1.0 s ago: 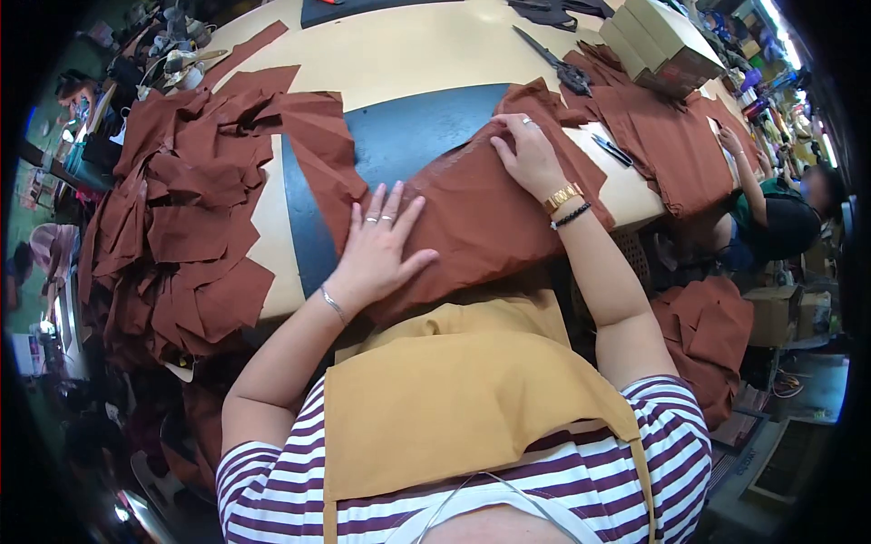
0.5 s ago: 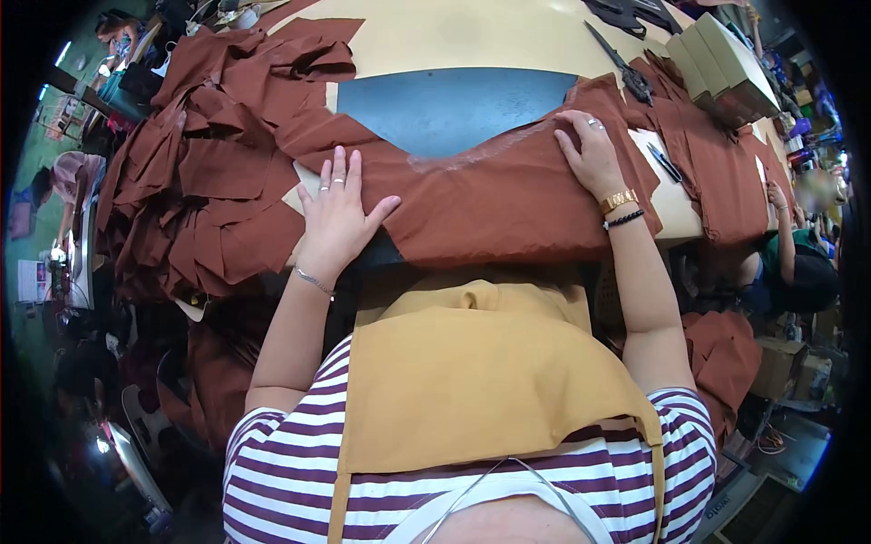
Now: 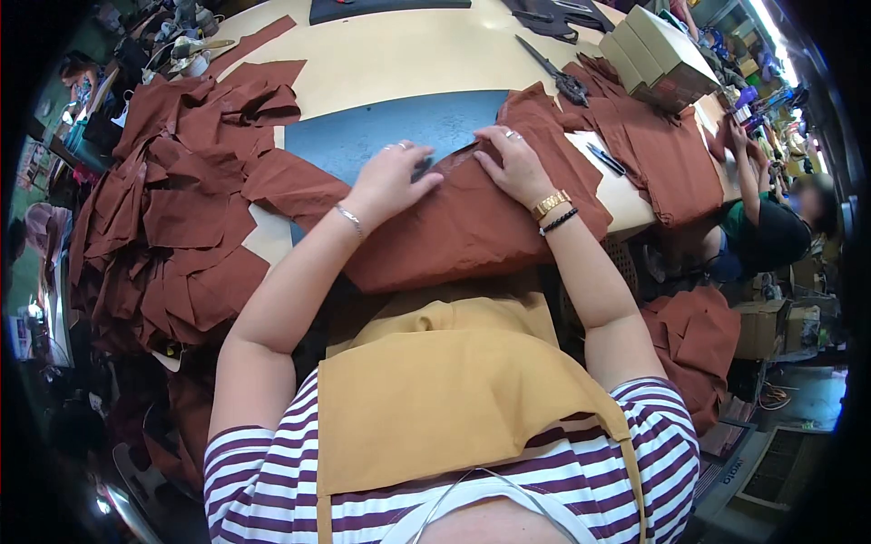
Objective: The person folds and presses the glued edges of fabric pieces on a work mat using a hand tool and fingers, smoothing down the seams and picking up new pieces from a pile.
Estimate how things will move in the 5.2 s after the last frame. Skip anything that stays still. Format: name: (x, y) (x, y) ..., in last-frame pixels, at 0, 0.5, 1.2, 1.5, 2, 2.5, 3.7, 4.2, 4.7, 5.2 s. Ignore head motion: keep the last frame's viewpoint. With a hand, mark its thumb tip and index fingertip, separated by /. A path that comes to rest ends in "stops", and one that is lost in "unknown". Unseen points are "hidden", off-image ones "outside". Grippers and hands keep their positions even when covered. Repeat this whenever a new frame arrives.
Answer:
rust-brown fabric piece: (456, 224) (462, 228) (451, 242) (448, 243) (431, 254) (414, 257) (394, 252) (397, 261) (189, 361) (169, 491)
left hand: (435, 175)/(431, 150) (428, 191)/(432, 179) (411, 205)/(417, 196) (411, 206)/(415, 198) (387, 213)/(394, 207) (372, 220)/(382, 214) (350, 210)/(354, 199) (377, 307)/(368, 285) (111, 439)/(107, 416) (106, 443)/(95, 441)
right hand: (479, 153)/(480, 133) (478, 158)/(475, 145) (451, 211)/(441, 168) (465, 199)/(471, 146) (427, 227)/(424, 191) (416, 245)/(412, 202) (405, 257)/(400, 209) (397, 290)/(389, 245) (439, 178)/(434, 157) (438, 178)/(434, 161)

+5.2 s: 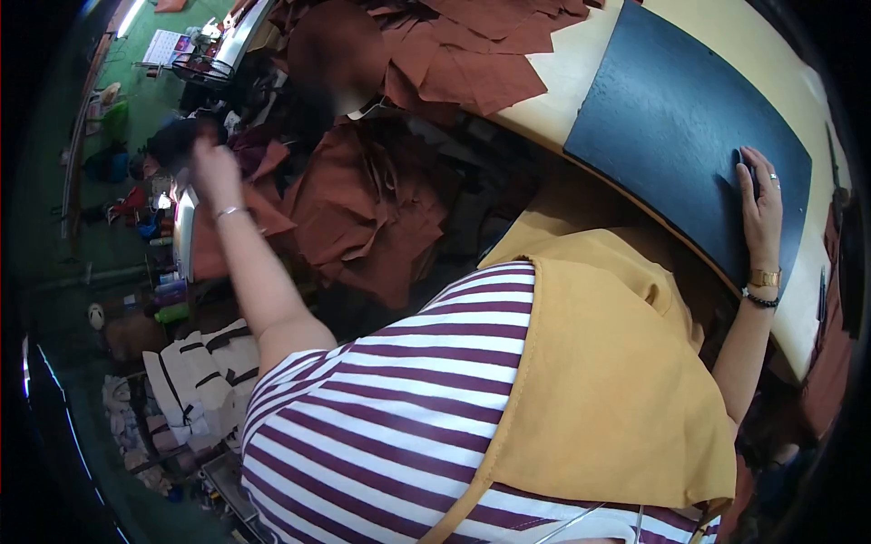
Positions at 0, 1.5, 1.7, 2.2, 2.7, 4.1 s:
rust-brown fabric piece: hidden hidden hidden outside outside (747, 134)
left hand: (215, 142)/(204, 136) outside outside outside outside (693, 139)/(701, 101)
right hand: (742, 166)/(744, 150) (741, 170)/(748, 157) (739, 171)/(748, 158) (739, 169)/(747, 157) (738, 169)/(746, 156) (819, 270)/(806, 264)

